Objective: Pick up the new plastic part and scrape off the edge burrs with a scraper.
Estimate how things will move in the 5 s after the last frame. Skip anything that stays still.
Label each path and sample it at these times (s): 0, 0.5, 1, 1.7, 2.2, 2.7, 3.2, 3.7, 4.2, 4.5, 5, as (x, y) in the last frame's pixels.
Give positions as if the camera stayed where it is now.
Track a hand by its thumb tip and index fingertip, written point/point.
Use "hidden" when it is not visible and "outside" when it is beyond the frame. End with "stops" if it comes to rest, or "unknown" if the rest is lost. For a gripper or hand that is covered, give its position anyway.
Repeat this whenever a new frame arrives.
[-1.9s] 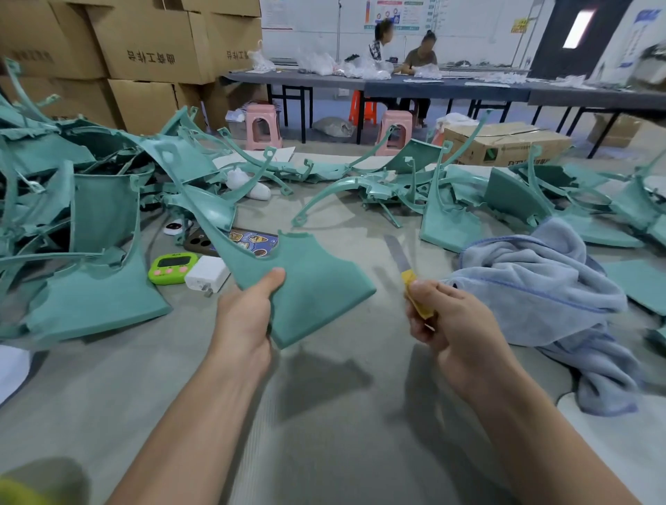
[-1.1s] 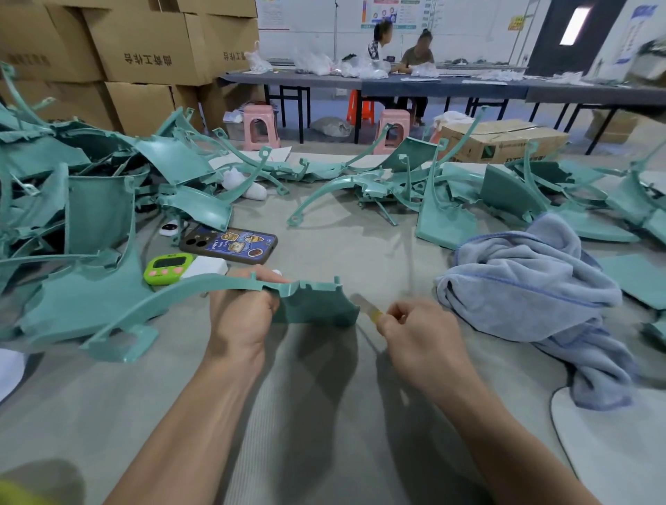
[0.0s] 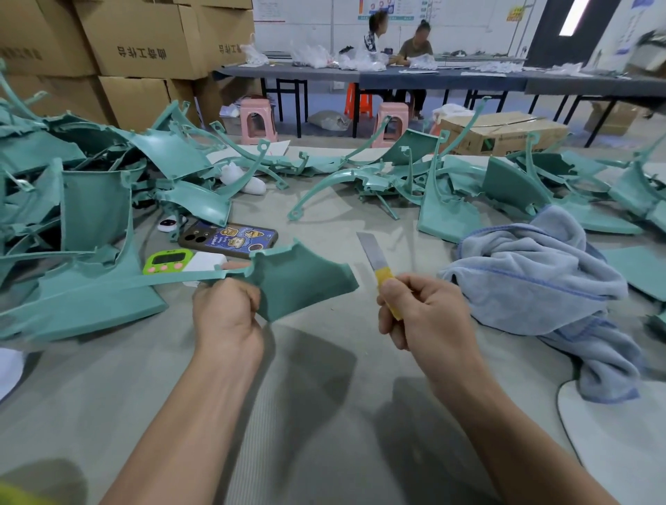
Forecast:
teal plastic part: (288, 279) (286, 278) (314, 275) (312, 268) (321, 273) (319, 275) (330, 286) (348, 290) (347, 282) (344, 272) (344, 270)
yellow-handled scraper: (383, 275) (374, 295) (401, 265) (375, 281) (414, 268) (407, 271) (412, 269) (424, 273) (432, 279) (431, 243) (422, 258)
left hand: (261, 306)/(247, 278) (261, 306)/(255, 261) (302, 289)/(309, 265) (298, 275)/(298, 265) (298, 280)/(300, 270) (300, 280)/(300, 277) (307, 283)/(311, 275) (330, 285)/(316, 250) (322, 269)/(308, 270) (321, 259)/(317, 261) (317, 259)/(317, 261)
right hand: (384, 286)/(381, 308) (374, 302)/(376, 326) (392, 276)/(383, 282) (372, 288)/(367, 297) (412, 275)/(401, 287) (407, 279)/(400, 290) (403, 280)/(394, 282) (416, 280)/(413, 290) (423, 282)/(423, 291) (431, 252)/(417, 278) (419, 265)/(429, 294)

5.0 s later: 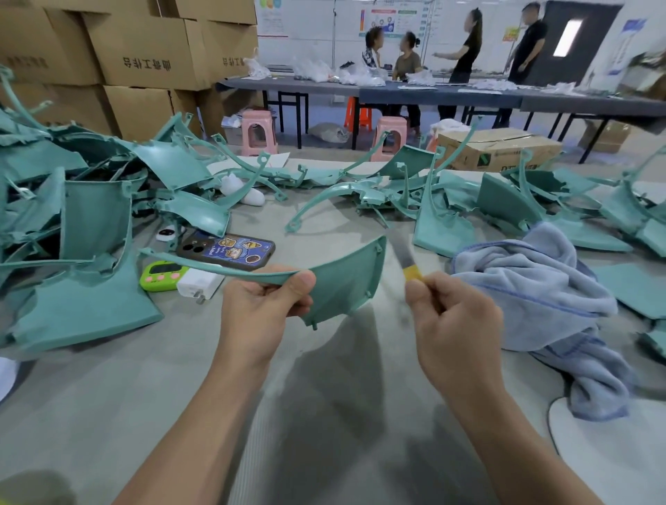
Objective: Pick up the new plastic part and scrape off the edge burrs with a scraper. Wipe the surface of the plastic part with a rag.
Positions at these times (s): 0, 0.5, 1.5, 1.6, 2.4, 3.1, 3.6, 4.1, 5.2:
teal plastic part: (337, 283) (336, 286) (347, 287) (334, 281) (332, 287) (281, 285) (289, 286) (283, 278) (288, 279)
yellow-handled scraper: (412, 273) (423, 262) (370, 291) (366, 296) (455, 290) (384, 335) stops
light blue rag: (541, 300) (541, 300) (541, 300) (541, 300) (541, 300) (541, 300) (541, 300) (541, 300) (392, 320)
left hand: (311, 272)/(311, 273) (308, 273)/(311, 280) (357, 352)/(357, 261) (362, 338)/(364, 299) (299, 311)/(325, 284) (257, 270)/(262, 264) (264, 267)/(275, 274) (254, 261)/(274, 263) unknown
right hand: (411, 279)/(421, 308) (421, 271)/(410, 283) (370, 307)/(353, 321) (366, 309)/(352, 327) (462, 291)/(462, 327) (425, 291)/(450, 332) (392, 299)/(392, 245) (411, 263)/(403, 247) (279, 292)/(279, 261)

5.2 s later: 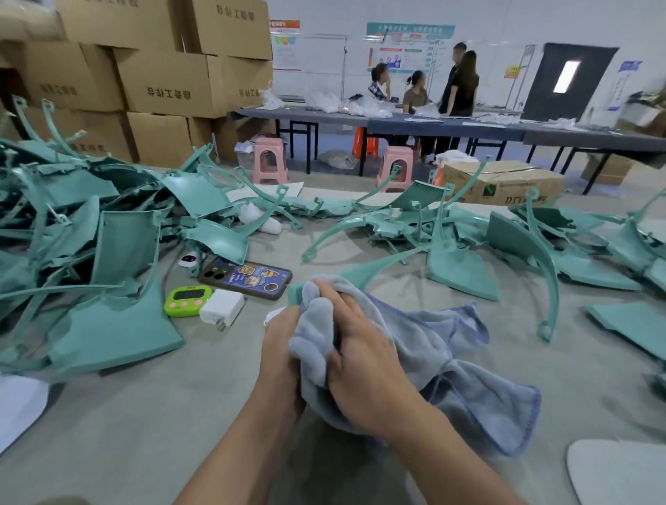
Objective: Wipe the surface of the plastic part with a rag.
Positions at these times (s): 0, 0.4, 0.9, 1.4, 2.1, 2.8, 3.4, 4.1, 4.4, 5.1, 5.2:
teal plastic part: (311, 312) (313, 313) (324, 315) (330, 330) (275, 332) (358, 332) (356, 325) (350, 321) (401, 280) outside hidden
light blue rag: (416, 359) (413, 345) (446, 337) (386, 380) (409, 408) (490, 414) stops
right hand: (305, 325)/(304, 295) (335, 298)/(348, 256) (473, 276)/(469, 274) (351, 319)/(346, 313) (297, 407)/(293, 400) (341, 354)/(342, 328) (377, 336)/(372, 315) (395, 314)/(402, 303) (381, 316)/(381, 292) unknown

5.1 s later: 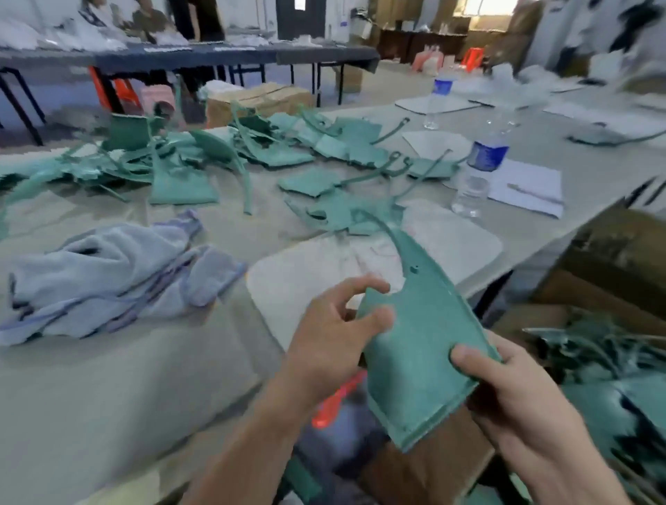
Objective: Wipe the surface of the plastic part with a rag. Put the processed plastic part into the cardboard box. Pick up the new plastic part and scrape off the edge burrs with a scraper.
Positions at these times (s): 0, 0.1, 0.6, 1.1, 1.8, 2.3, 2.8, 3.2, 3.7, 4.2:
teal plastic part: (425, 349) (487, 399) outside outside hidden hidden hidden hidden hidden hidden
light blue rag: (114, 276) (114, 276) (114, 276) (114, 276) (138, 274) (144, 279) (140, 278) (92, 260) (126, 266) (213, 217)
teal plastic part: (179, 182) (179, 182) (179, 182) (179, 182) (179, 182) (180, 186) (162, 167) (52, 164) outside outside
left hand: (399, 317)/(396, 296) (473, 388)/(467, 354) outside/(573, 480) (463, 391)/(483, 387) (2, 254)/outside (14, 266)/outside outside (98, 245)/(31, 189) outside outside
right hand: (442, 363)/(425, 330) (513, 409)/(489, 382) outside (514, 404)/(484, 411) (166, 206)/(162, 213) (150, 208)/(185, 190) (158, 152)/(171, 162) (107, 182)/(92, 183) (70, 293)/(57, 273) (98, 227)/(67, 209)

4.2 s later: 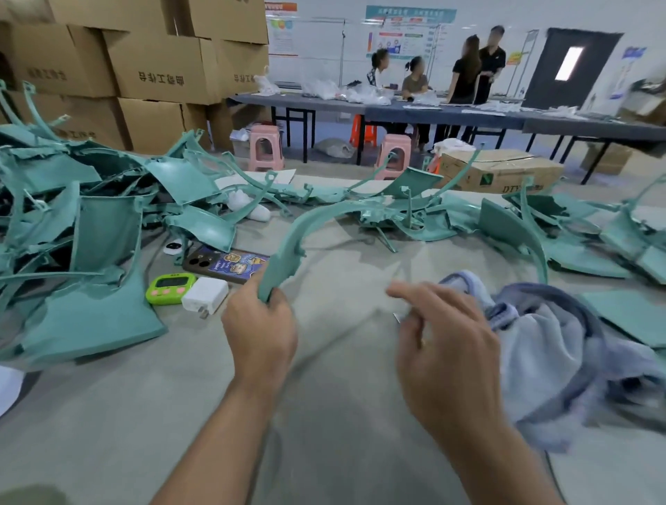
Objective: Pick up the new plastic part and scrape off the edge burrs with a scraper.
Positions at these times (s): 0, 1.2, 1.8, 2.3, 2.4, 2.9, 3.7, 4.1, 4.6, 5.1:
yellow-handled scraper: (398, 319) (445, 300) (437, 281) (460, 279) (438, 276) (464, 285) (432, 300) (400, 312) (385, 329) (393, 338)
teal plastic part: (283, 262) (343, 293) (332, 297) (301, 300) (315, 318) (327, 333) (328, 338) (320, 335) (326, 332) (323, 338)
left hand: (271, 297)/(279, 289) (327, 308)/(337, 282) (326, 302)/(336, 273) (293, 294)/(295, 294) (306, 311)/(308, 304) (317, 325)/(317, 310) (318, 333)/(318, 317) (311, 330)/(313, 313) (315, 326)/(314, 313) (314, 333)/(317, 322)
right hand: (423, 312)/(404, 281) (455, 304)/(450, 326) (439, 293)/(432, 316) (461, 293)/(447, 303) (445, 289)/(436, 302) (477, 294)/(466, 311) (443, 305)/(445, 327) (410, 317)/(416, 336) (399, 330)/(390, 335) (408, 345)/(395, 342)

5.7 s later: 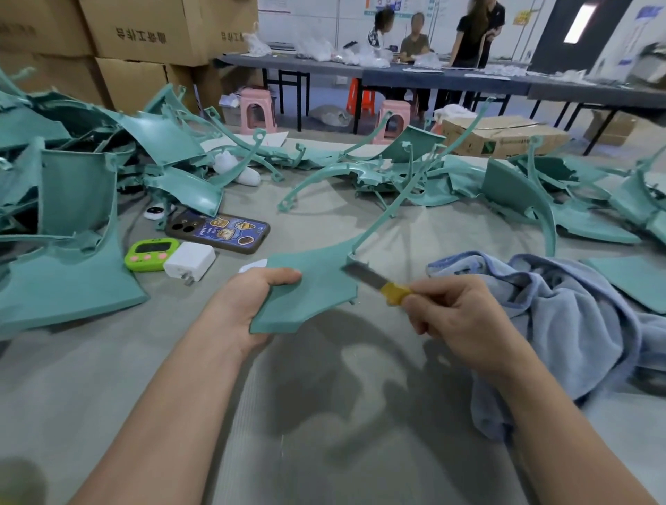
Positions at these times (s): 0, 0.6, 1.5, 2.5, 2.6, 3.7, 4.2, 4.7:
yellow-handled scraper: (390, 289) (368, 283) (384, 265) (324, 296) (329, 292) (430, 243) (448, 244) (411, 281)
teal plastic part: (310, 283) (313, 270) (325, 263) (326, 260) (327, 257) (331, 260) (346, 288) (340, 305)
left hand: (301, 282)/(309, 273) (295, 268)/(299, 272) (298, 254)/(306, 249) (299, 265)/(302, 262) (302, 268)/(304, 267) (317, 273)/(324, 272) (322, 272)/(335, 276) (326, 280)/(340, 288)
right hand: (398, 297)/(394, 308) (376, 294)/(370, 305) (384, 286)/(374, 290) (339, 309)/(342, 322) (342, 300)/(353, 310) (435, 261)/(424, 261) (443, 264)/(428, 276) (414, 290)/(407, 309)

